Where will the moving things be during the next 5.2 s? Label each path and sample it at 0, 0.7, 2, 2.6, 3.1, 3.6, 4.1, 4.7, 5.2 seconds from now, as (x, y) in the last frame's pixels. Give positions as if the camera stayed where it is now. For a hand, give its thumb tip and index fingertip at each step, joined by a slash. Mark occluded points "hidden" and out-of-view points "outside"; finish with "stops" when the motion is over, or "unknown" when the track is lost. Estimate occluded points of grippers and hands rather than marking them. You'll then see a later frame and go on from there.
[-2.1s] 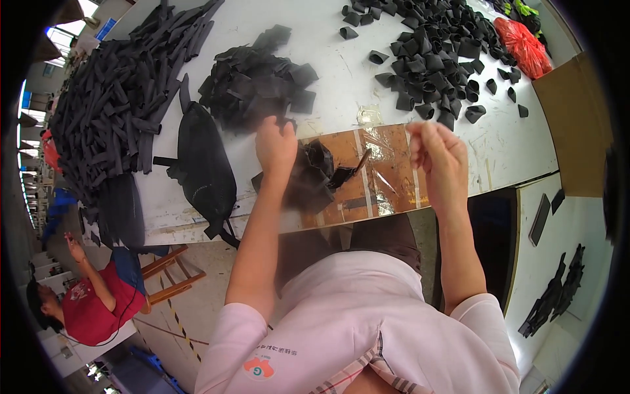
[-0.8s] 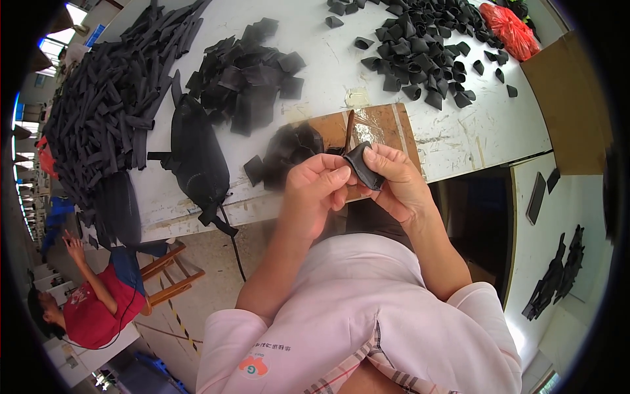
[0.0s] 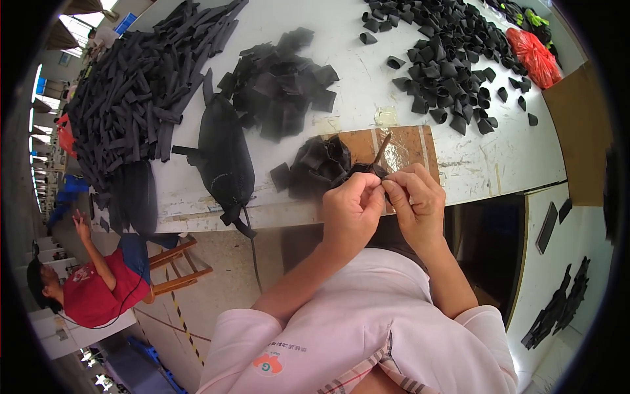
small black fabric sleeve: (379, 177) (381, 157) (380, 141) (369, 144) (433, 63) hidden hidden hidden hidden
small black fabric sleeve: (282, 177) (282, 177) (282, 177) (282, 177) (280, 175) (320, 177) (365, 194) (372, 178) (382, 156)
left hand: (380, 185)/(380, 185) (355, 147)/(363, 131) (388, 144)/(387, 129) (345, 137)/(354, 133) (273, 171)/(265, 159) (306, 178)/(299, 169) (348, 188)/(350, 185) (362, 176)/(358, 161) (354, 150)/(364, 140)
right hand: (386, 187)/(390, 181) (400, 136)/(398, 161) (381, 151)/(388, 143) (382, 157)/(387, 151) (446, 83)/(434, 85) (343, 190)/(350, 179) (366, 181)/(364, 185) (383, 174)/(383, 169) (400, 132)/(389, 154)

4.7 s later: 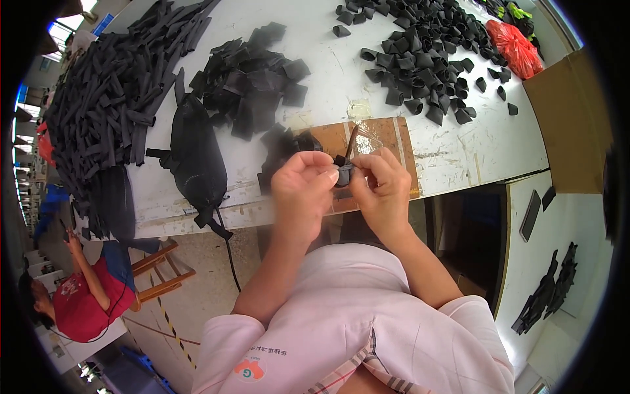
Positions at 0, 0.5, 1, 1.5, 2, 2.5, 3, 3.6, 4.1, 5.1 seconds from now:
small black fabric sleeve: (344, 174) (350, 152) (349, 139) (349, 136) (327, 132) (339, 138) (325, 142) (338, 142) (350, 137) hidden
left hand: (333, 173)/(328, 158) (320, 148)/(330, 136) (336, 134)/(322, 101) (343, 140)/(349, 126) (294, 136)/(299, 122) (317, 148)/(314, 136) (305, 147)/(301, 140) (322, 152)/(317, 148) (352, 140)/(347, 133) (266, 143)/(261, 149)
right hand: (355, 170)/(354, 165) (369, 126)/(358, 150) (352, 123)/(358, 147) (341, 128)/(349, 146) (351, 146)/(358, 130) (367, 140)/(362, 130) (363, 140)/(358, 133) (351, 145)/(357, 137) (357, 143)/(360, 137) (443, 63)/(418, 73)

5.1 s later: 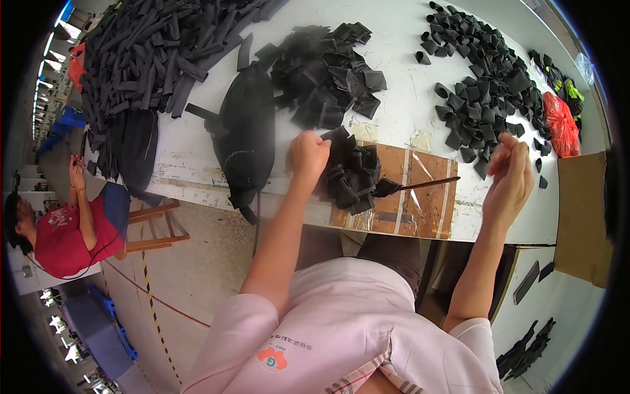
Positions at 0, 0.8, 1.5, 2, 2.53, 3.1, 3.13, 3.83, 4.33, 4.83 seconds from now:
small black fabric sleeve: hidden (331, 129) (396, 204) (394, 207) (406, 205) (436, 184) (437, 178) (428, 167) (420, 175) (431, 172)
left hand: (321, 139)/(314, 143) (323, 139)/(319, 137) (383, 194)/(386, 196) (386, 197)/(385, 199) (398, 201)/(399, 190) (412, 176)/(425, 163) (413, 171)/(425, 160) (407, 148)/(414, 149) (406, 163)/(406, 161) (440, 177)/(442, 169)
right hand: (522, 140)/(497, 137) (393, 223)/(393, 229) (404, 223)/(411, 211) (398, 227)/(409, 214) (411, 206)/(417, 199) (460, 167)/(447, 194) (458, 164)/(445, 191) (424, 189)/(441, 173) (430, 188)/(439, 182) (436, 184)/(439, 177)

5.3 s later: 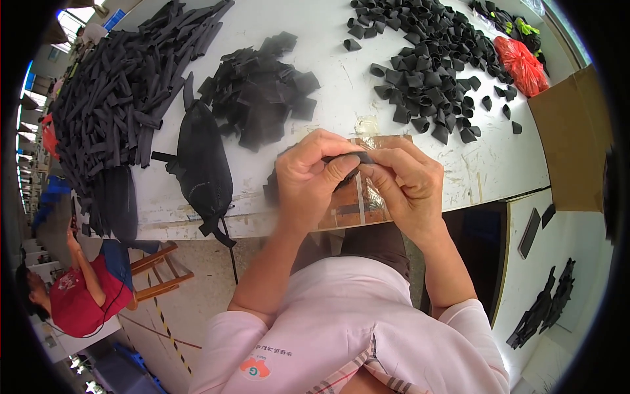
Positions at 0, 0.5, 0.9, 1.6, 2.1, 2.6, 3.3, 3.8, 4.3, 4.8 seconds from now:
small black fabric sleeve: (352, 159) (451, 57) hidden hidden hidden hidden hidden hidden hidden hidden
small black fabric sleeve: (271, 191) (264, 184) (260, 180) (355, 207) (348, 202) (351, 197) (369, 165) (347, 159) (360, 162) (443, 82)
left hand: (358, 159)/(360, 152) (270, 183)/(256, 174) (252, 188)/(249, 187) (342, 207)/(345, 202) (347, 202)/(344, 199) (339, 193)/(337, 182) (357, 156)/(352, 126) (320, 156)/(329, 148) (350, 158)/(355, 152) (335, 173)/(323, 155)
right hand: (366, 170)/(368, 160) (446, 94)/(420, 98) (338, 210)/(343, 210) (357, 192)/(349, 197) (353, 201)/(356, 195) (368, 187)/(361, 196) (379, 148)/(376, 149) (361, 173)/(370, 160) (362, 176)/(371, 168) (427, 114)/(407, 121)

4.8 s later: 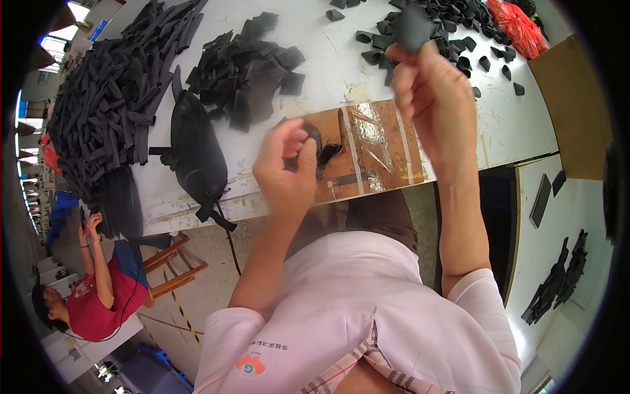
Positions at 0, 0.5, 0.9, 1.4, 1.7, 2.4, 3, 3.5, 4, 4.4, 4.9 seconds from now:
small black fabric sleeve: hidden (331, 149) (356, 184) (348, 162) (350, 165) (346, 150) (336, 128) (315, 125) (330, 124) (363, 130) (362, 160)
left hand: (319, 143)/(304, 126) (328, 161)/(325, 149) (333, 175)/(347, 155) (342, 173)/(342, 168) (344, 165)/(342, 160) (322, 146)/(326, 128) (338, 123)/(339, 107) (277, 120)/(285, 116) (318, 118)/(318, 105) (348, 164)/(335, 142) (353, 173)/(347, 171)
right hand: (403, 66)/(384, 78) (360, 169)/(354, 174) (369, 171)/(361, 173) (373, 147)/(380, 140) (353, 168)/(358, 158) (358, 124)/(362, 152) (346, 129)/(355, 108) (342, 132)/(348, 122) (348, 135)/(357, 131) (382, 136)/(373, 155) (364, 181)/(374, 171)

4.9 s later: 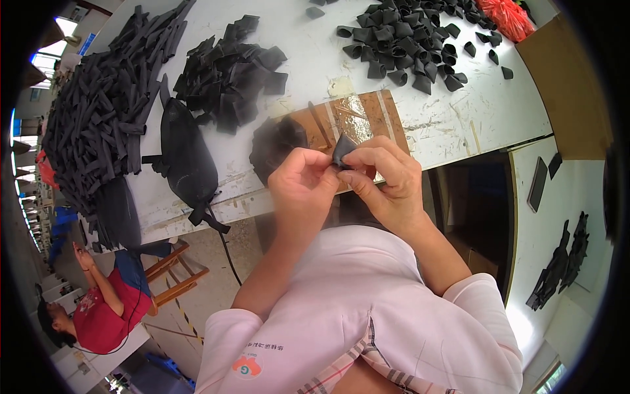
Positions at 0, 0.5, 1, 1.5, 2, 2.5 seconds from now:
left hand: (336, 165)/(330, 163) (333, 172)/(322, 164) (304, 167)/(289, 151) (293, 160)/(285, 152) stops
right hand: (346, 172)/(355, 161) (366, 160)/(364, 157) (378, 131)/(374, 131) (347, 165)/(346, 165) (339, 172)/(340, 171) (338, 173)/(340, 173)

